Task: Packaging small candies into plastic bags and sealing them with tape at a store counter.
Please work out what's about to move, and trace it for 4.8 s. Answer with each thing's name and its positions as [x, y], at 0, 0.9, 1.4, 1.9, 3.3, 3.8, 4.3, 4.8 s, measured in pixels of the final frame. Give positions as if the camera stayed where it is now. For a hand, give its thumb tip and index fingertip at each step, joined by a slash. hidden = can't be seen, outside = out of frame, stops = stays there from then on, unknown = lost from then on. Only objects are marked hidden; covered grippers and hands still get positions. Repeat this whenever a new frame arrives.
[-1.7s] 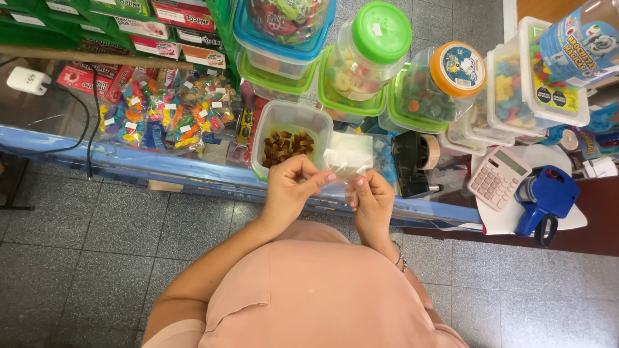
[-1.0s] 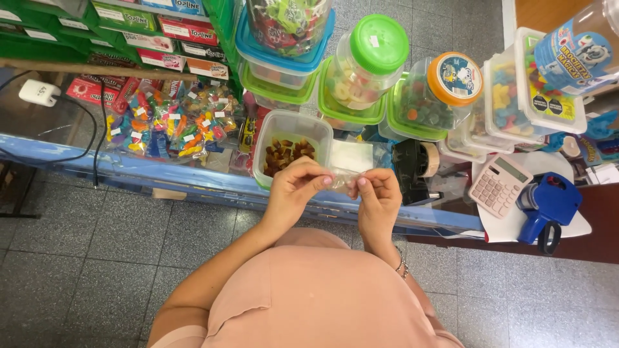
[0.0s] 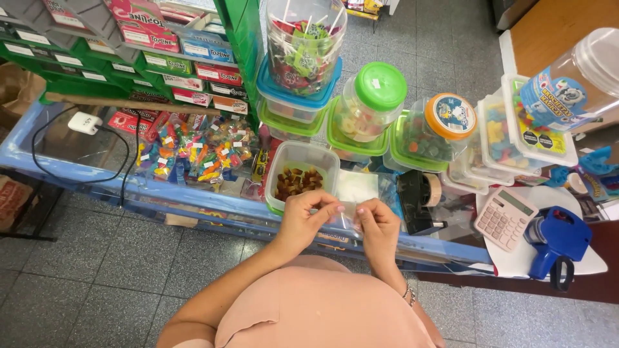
left hand: [342, 204]/[343, 206] [335, 198]/[336, 198] [329, 197]/[334, 182] [337, 210]/[335, 211] [327, 202]/[335, 199] [332, 206]/[326, 210] [333, 202]/[332, 197] [336, 201]/[339, 198]
right hand: [361, 205]/[357, 213] [358, 200]/[355, 201] [351, 201]/[352, 196] [355, 205]/[353, 213] [350, 203]/[351, 193] [349, 206]/[350, 205] [351, 204]/[352, 204] [364, 201]/[361, 202]

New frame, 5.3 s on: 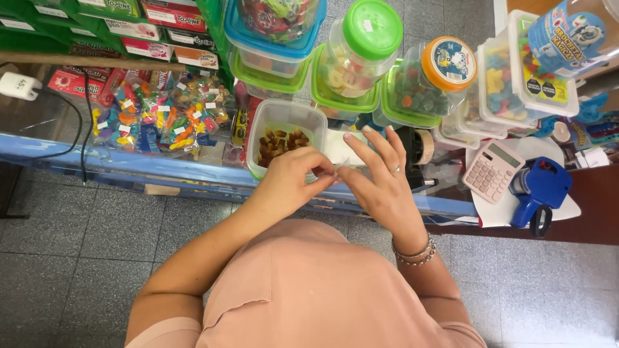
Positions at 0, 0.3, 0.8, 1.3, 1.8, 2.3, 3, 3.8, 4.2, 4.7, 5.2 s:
small clear plastic bag: [336, 174] [334, 179] [337, 221] [388, 248] [361, 247] [244, 128] [218, 135] [238, 142] [268, 140] [287, 142] [255, 124]
brown and yellow gummy candy: hidden hidden hidden hidden hidden hidden hidden [285, 129] [269, 110] [261, 106] hidden
left hand: [332, 178]/[333, 170] [332, 187]/[330, 179] [347, 206]/[334, 213] [375, 253]/[380, 260] [350, 252]/[353, 263] [232, 159]/[248, 78] [232, 155]/[247, 116] [252, 157]/[262, 124] [275, 157]/[289, 126] [285, 161]/[299, 129] [262, 140]/[276, 109]
right hand: [342, 168]/[339, 170] [335, 175]/[340, 173] [363, 209]/[362, 207] [397, 225]/[388, 229] [372, 246]/[362, 252] [265, 147]/[263, 145] [293, 143]/[290, 141] [290, 128]/[284, 124] [285, 116]/[275, 117] [277, 101]/[266, 103] [301, 136]/[299, 137]

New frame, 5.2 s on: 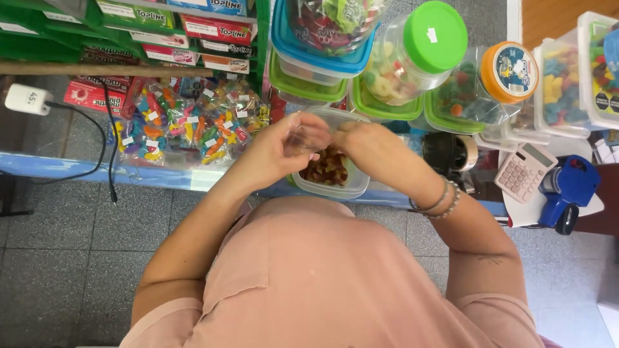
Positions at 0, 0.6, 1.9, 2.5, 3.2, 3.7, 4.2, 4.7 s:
right hand: [345, 146]/[343, 148] [345, 143]/[346, 150] [335, 141]/[333, 137] [349, 114]/[350, 112] [352, 117]/[342, 111] [330, 144]/[336, 142] [332, 145]/[341, 145] [315, 163]/[320, 156]

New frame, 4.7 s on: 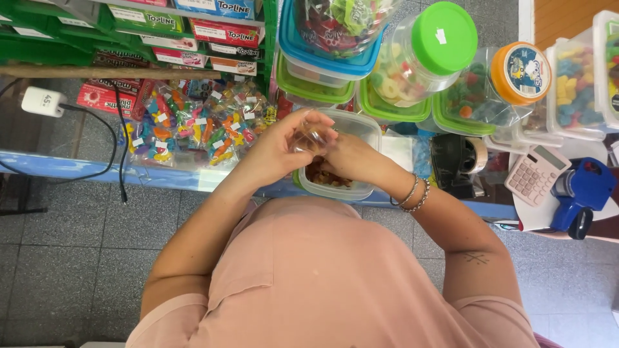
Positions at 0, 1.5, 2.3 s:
small clear plastic bag: [311, 138] [327, 153] [334, 147]
left hand: [311, 157]/[331, 123] [334, 168]/[352, 129] [339, 161]/[337, 135]
right hand: [321, 165]/[326, 158] [345, 148]/[343, 150] [337, 165]/[347, 113]

